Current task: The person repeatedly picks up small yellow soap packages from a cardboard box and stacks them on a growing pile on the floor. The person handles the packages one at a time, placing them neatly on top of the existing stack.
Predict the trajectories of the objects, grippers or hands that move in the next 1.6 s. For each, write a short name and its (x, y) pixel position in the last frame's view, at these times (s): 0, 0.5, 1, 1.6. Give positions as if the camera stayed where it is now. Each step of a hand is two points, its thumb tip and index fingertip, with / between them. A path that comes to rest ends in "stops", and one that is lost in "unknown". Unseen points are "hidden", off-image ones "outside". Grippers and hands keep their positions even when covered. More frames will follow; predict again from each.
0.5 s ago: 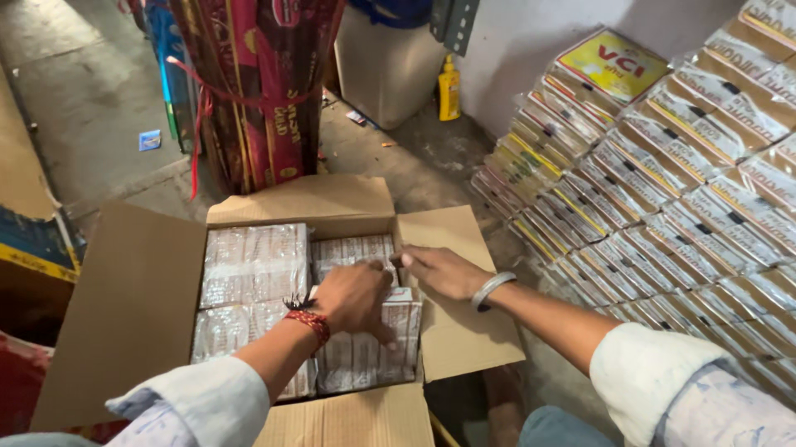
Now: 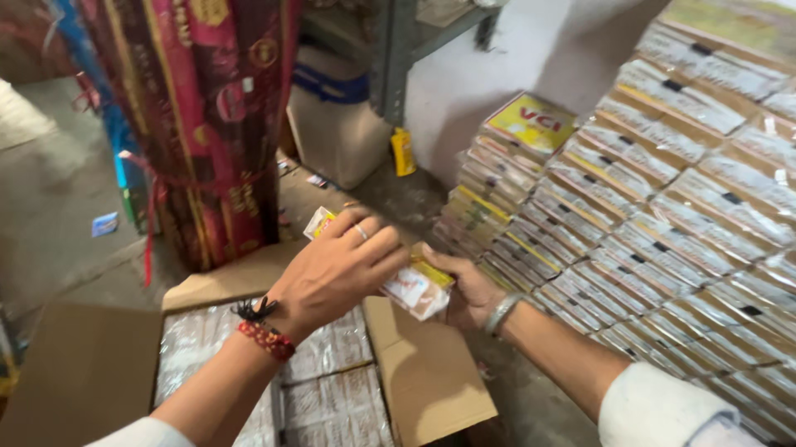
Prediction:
yellow soap package: (379, 263) (543, 170) outside outside
left hand: (383, 277)/(401, 253) (493, 198)/(486, 170) outside outside
right hand: (422, 243)/(397, 259) (592, 195)/(574, 184) outside outside

